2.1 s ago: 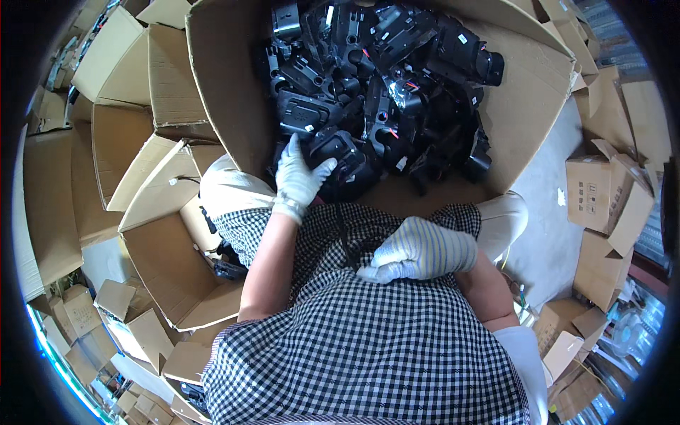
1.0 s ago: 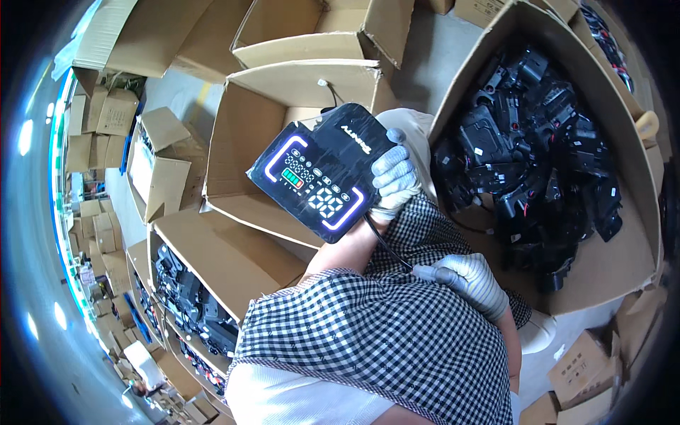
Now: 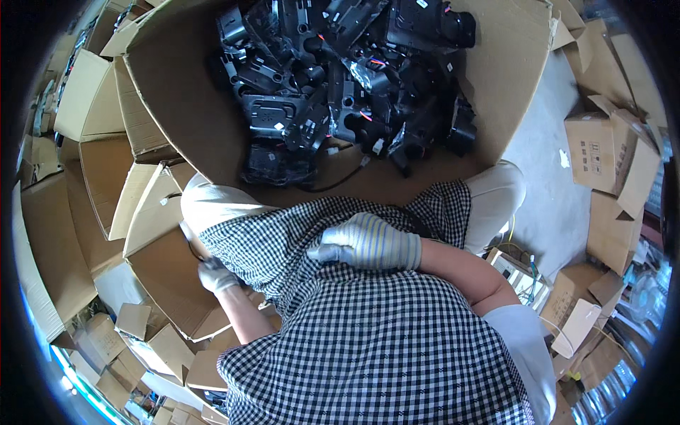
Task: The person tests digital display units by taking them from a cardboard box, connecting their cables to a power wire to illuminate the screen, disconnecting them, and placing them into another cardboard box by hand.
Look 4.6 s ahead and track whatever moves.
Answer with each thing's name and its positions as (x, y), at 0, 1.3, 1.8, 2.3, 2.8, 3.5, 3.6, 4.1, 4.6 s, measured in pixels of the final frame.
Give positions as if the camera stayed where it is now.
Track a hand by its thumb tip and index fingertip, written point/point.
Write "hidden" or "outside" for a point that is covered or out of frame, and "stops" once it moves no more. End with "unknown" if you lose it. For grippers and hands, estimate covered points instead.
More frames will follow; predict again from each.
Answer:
power wire with white connector: (313, 253) (347, 223) (339, 227) (342, 241) (301, 232) (279, 269) (288, 290) (333, 245) (372, 235)
black digital display unit: (278, 165) (288, 175) (299, 174) (283, 190) (160, 265) (195, 252) (206, 253) hidden hidden
black digital display unit: (345, 101) (345, 101) (345, 101) (345, 101) (345, 101) (345, 101) (345, 101) (345, 101) (314, 127)
left hand: (195, 256)/(193, 243) (337, 224)/(344, 221) (270, 163)/(264, 166) (277, 196)/(262, 187) (168, 279)/(162, 252) (194, 272)/(197, 251) (200, 271)/(201, 254) (331, 147)/(334, 132) (359, 142)/(354, 136)
right hand: (314, 255)/(336, 256) (352, 221)/(364, 216) (347, 230)/(349, 229) (355, 243)/(355, 239) (301, 234)/(309, 232) (283, 277)/(291, 268) (292, 295)/(297, 284) (337, 251)/(343, 247) (380, 244)/(366, 234)

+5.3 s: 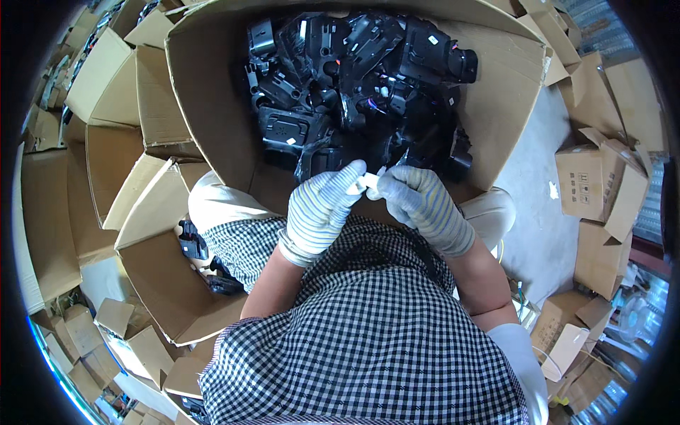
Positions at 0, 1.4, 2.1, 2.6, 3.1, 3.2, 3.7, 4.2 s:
power wire with white connector: (372, 182) (350, 237) (248, 295) (248, 311) (302, 259) (312, 262) (356, 238) (361, 238)
black digital display unit: (324, 161) (289, 158) (153, 227) (166, 243) hidden hidden hidden hidden
left hand: (357, 193)/(362, 167) (282, 175)/(275, 164) (170, 251)/(170, 227) (168, 263)/(168, 245) (316, 186)/(314, 182) (348, 182)/(347, 175) (327, 182)/(329, 171) (334, 174)/(335, 164)
right hand: (384, 181)/(378, 198) (354, 242)/(356, 251) (245, 297)/(258, 291) (252, 310)/(264, 301) (306, 264)/(326, 264) (320, 265)/(329, 261) (362, 243)/(364, 240) (364, 243)/(367, 239)

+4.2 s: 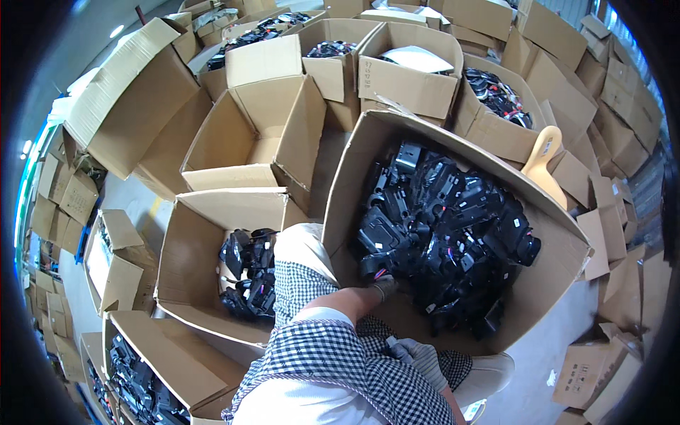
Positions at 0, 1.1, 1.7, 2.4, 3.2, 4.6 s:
power wire with white connector: (392, 342) (412, 333) (441, 320) (397, 345) (383, 343) (329, 320)
black digital display unit: (391, 261) (402, 296) (417, 286) (400, 296) (401, 282) (258, 243)
left hand: (382, 288)/(387, 281) (394, 286)/(396, 280) (421, 308)/(430, 290) (392, 353)/(403, 345) (382, 269)/(387, 271) (234, 258)/(244, 239)
right hand: (393, 347)/(394, 346) (415, 335)/(410, 339) (448, 323)/(434, 327) (401, 347)/(402, 351) (389, 350)/(386, 347) (328, 327)/(336, 328)

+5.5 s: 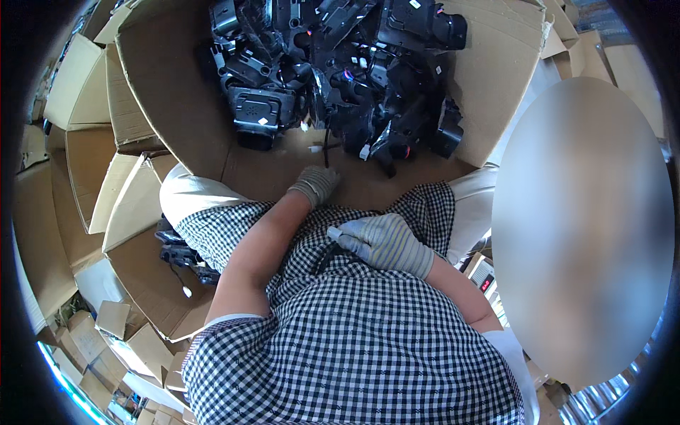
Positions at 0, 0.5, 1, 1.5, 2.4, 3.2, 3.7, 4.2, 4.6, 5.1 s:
power wire with white connector: (335, 234) (364, 194) (350, 229) (335, 263) (303, 246) (271, 246) (312, 242) (337, 232) (340, 228) (336, 210)
black digital display unit: (338, 106) (320, 119) (317, 170) (318, 169) (163, 183) (146, 228) hidden hidden hidden hidden
black digital display unit: hidden hidden (353, 124) (353, 124) (353, 124) (353, 124) (353, 124) (353, 124) (332, 110) (297, 143)
left hand: (331, 184)/(330, 178) (327, 166)/(335, 160) (344, 208)/(353, 205) (299, 151)/(287, 154) (158, 249)/(147, 222) (146, 267)/(147, 243) (309, 156)/(305, 148) (342, 163)/(339, 158) (258, 182)/(258, 174) (337, 227)/(330, 193)
right hand: (343, 241)/(334, 231) (368, 204)/(363, 199) (366, 230)/(365, 223) (347, 272)/(347, 268) (311, 250)/(304, 244) (283, 255)/(282, 247) (320, 242)/(320, 244) (346, 239)/(336, 233) (346, 235)/(339, 226) (347, 211)/(340, 218)

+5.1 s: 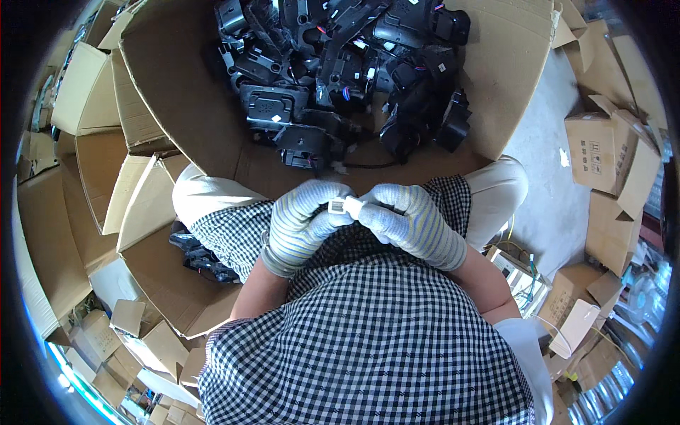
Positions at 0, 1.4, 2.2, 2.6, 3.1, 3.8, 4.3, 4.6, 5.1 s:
power wire with white connector: (354, 206) (341, 246) (311, 247) (295, 244) (300, 242) (330, 226) (354, 214) (367, 201) (353, 232)
black digital display unit: (313, 140) (322, 139) (166, 192) (133, 238) (180, 234) hidden hidden hidden hidden
black digital display unit: hidden hidden (334, 118) (334, 118) (334, 118) (334, 118) (341, 114) (336, 134) (324, 154)
left hand: (355, 223)/(347, 189) (314, 138)/(310, 136) (217, 226)/(202, 211) (162, 262)/(155, 246) (206, 231)/(207, 224) (316, 155)/(315, 144) (311, 199)/(310, 185) (353, 214)/(349, 186) (351, 244)/(354, 219)
right hand: (365, 207)/(357, 214) (352, 255)/(349, 253) (326, 247)/(303, 252) (297, 247)/(312, 249) (305, 248)/(310, 249) (336, 233)/(340, 235) (356, 225)/(362, 224) (373, 208)/(367, 211) (356, 232)/(359, 244)

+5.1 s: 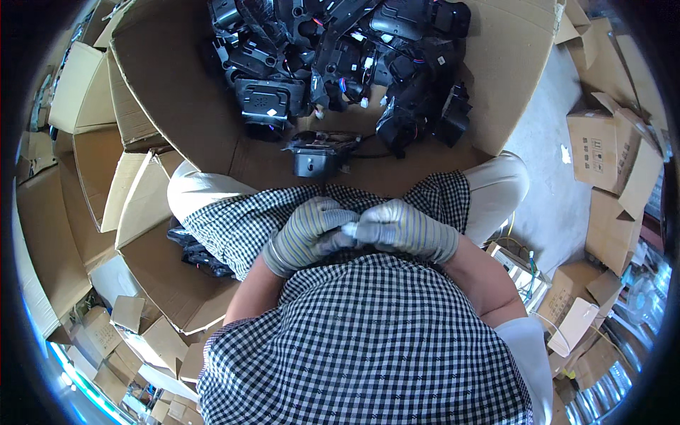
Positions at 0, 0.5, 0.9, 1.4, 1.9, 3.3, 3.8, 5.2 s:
power wire with white connector: (352, 229) (346, 245) (341, 244) (268, 267) (267, 259) (368, 212) (357, 190) (285, 259)
black digital display unit: (321, 151) (336, 149) (202, 183) (141, 258) (176, 248) hidden hidden hidden
black digital display unit: (267, 101) (267, 101) (267, 101) (267, 101) (267, 101) (267, 101) (313, 120) (170, 182)
left hand: (350, 242)/(353, 216) (323, 142)/(320, 134) (209, 226)/(204, 185) (163, 273)/(157, 252) (187, 259)/(185, 245) (359, 167)/(354, 161) (341, 191)/(351, 176) (159, 276)/(148, 231)
right hand: (354, 230)/(358, 241) (355, 263)/(353, 259) (349, 249)/(364, 250) (269, 275)/(284, 270) (269, 267)/(285, 262) (370, 220)/(373, 225) (364, 194)/(366, 194) (288, 258)/(283, 254)

